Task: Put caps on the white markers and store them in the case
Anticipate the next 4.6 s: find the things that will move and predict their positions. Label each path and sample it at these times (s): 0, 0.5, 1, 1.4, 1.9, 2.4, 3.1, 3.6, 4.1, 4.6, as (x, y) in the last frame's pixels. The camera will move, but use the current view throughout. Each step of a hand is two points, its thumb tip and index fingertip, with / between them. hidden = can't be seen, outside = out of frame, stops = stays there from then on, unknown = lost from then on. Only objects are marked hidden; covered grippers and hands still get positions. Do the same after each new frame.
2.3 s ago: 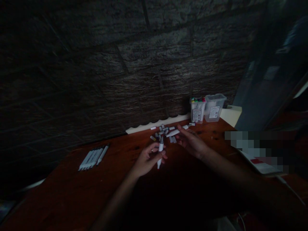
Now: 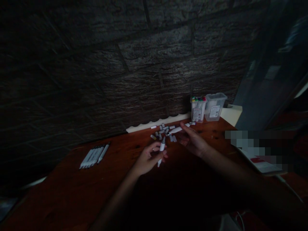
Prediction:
white uncapped marker: (180, 129) (180, 129) (180, 129) (180, 130) (178, 133) (177, 134) (174, 139) (177, 135) stops
left hand: (166, 152)/(166, 149) (166, 152)/(166, 148) (167, 153)/(166, 150) (167, 154)/(167, 151) (169, 156)/(168, 153) (170, 157)/(169, 153) (169, 156)/(170, 154) (168, 153)/(168, 153) (168, 153)/(167, 152) (166, 152)/(166, 150)
right hand: (180, 125)/(180, 129) (181, 126)/(181, 130) (181, 125)/(180, 129) (180, 125)/(179, 129) (177, 129)/(176, 134) (175, 130)/(173, 133) (172, 135)/(170, 138) (175, 130)/(175, 135) stops

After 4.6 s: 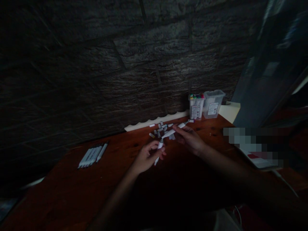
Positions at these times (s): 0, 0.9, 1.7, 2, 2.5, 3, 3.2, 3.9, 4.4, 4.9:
right hand: (174, 127)/(174, 132) (174, 128)/(175, 133) (170, 133)/(168, 134) (171, 131)/(169, 133) (171, 131)/(169, 133) (172, 130)/(171, 133) (174, 128)/(174, 133) (175, 126)/(175, 132) (176, 125)/(176, 131) (177, 125)/(176, 130)

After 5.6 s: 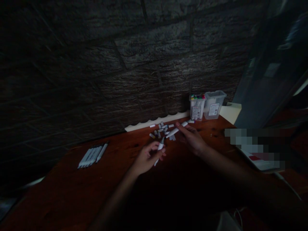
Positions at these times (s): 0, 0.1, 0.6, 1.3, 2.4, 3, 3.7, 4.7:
white uncapped marker: (178, 129) (178, 129) (178, 129) (177, 131) (174, 136) (175, 135) (173, 138) (172, 140)
left hand: (165, 151)/(165, 150) (165, 151)/(165, 150) (166, 151)/(165, 150) (167, 153)/(167, 152) (168, 154)/(168, 152) (168, 154)/(168, 152) (168, 156)/(169, 155) (169, 157)/(169, 157)
right hand: (177, 124)/(178, 132) (177, 124)/(179, 132) (177, 125)/(179, 133) (175, 126)/(177, 134) (172, 130)/(171, 135) (172, 130)/(171, 134) (168, 135)/(167, 137) (167, 139)/(164, 140)

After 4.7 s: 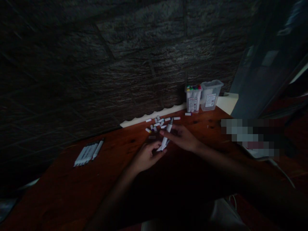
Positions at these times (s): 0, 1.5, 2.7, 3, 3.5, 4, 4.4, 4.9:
right hand: (162, 133)/(160, 134) (162, 133)/(159, 133) (163, 134)/(159, 136) (162, 134)/(159, 136) (162, 136)/(159, 137) (161, 137)/(159, 138) (162, 136)/(161, 141) (163, 133)/(161, 135)

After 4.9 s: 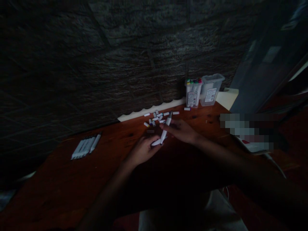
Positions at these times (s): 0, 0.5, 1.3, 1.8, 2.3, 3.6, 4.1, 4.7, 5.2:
white uncapped marker: (153, 144) (150, 140) (145, 134) (143, 132) (139, 129) stops
white uncapped marker: (166, 128) (169, 120) (169, 119) (171, 116) (166, 122) (162, 120) (164, 117) (164, 115) (167, 118)
left hand: (161, 144)/(162, 144) (159, 140)/(159, 134) (153, 134)/(154, 129) (149, 133)/(152, 128) (147, 133)/(152, 131) (146, 132)/(150, 129) stops
right hand: (162, 126)/(160, 129) (166, 116)/(165, 122) (166, 117)/(167, 121) (170, 112)/(173, 119) (165, 125)/(160, 118) (167, 125)/(155, 120) (168, 124)/(158, 121) (166, 126)/(158, 122) (166, 124)/(160, 122)

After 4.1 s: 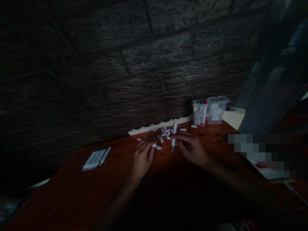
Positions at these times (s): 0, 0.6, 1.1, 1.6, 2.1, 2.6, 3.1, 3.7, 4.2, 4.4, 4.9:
white uncapped marker: (150, 144) (150, 144) (151, 145) (151, 145) (151, 146) (153, 147) (154, 151) (156, 152) stops
left hand: (155, 147)/(159, 144) (154, 147)/(158, 144) (155, 148)/(159, 144) (156, 148)/(159, 144) (156, 148)/(160, 143) (158, 150)/(162, 145) (160, 153)/(165, 148) (161, 154)/(165, 150) (162, 154)/(166, 150) (163, 154)/(167, 151) (165, 154)/(167, 152)
right hand: (178, 142)/(169, 139) (175, 143)/(168, 140) (176, 142)/(170, 140) (177, 139)/(173, 136) (176, 142)/(171, 140) (179, 142)/(171, 135) (180, 139)/(171, 133) (176, 141)/(170, 134) (176, 142)/(169, 136) stops

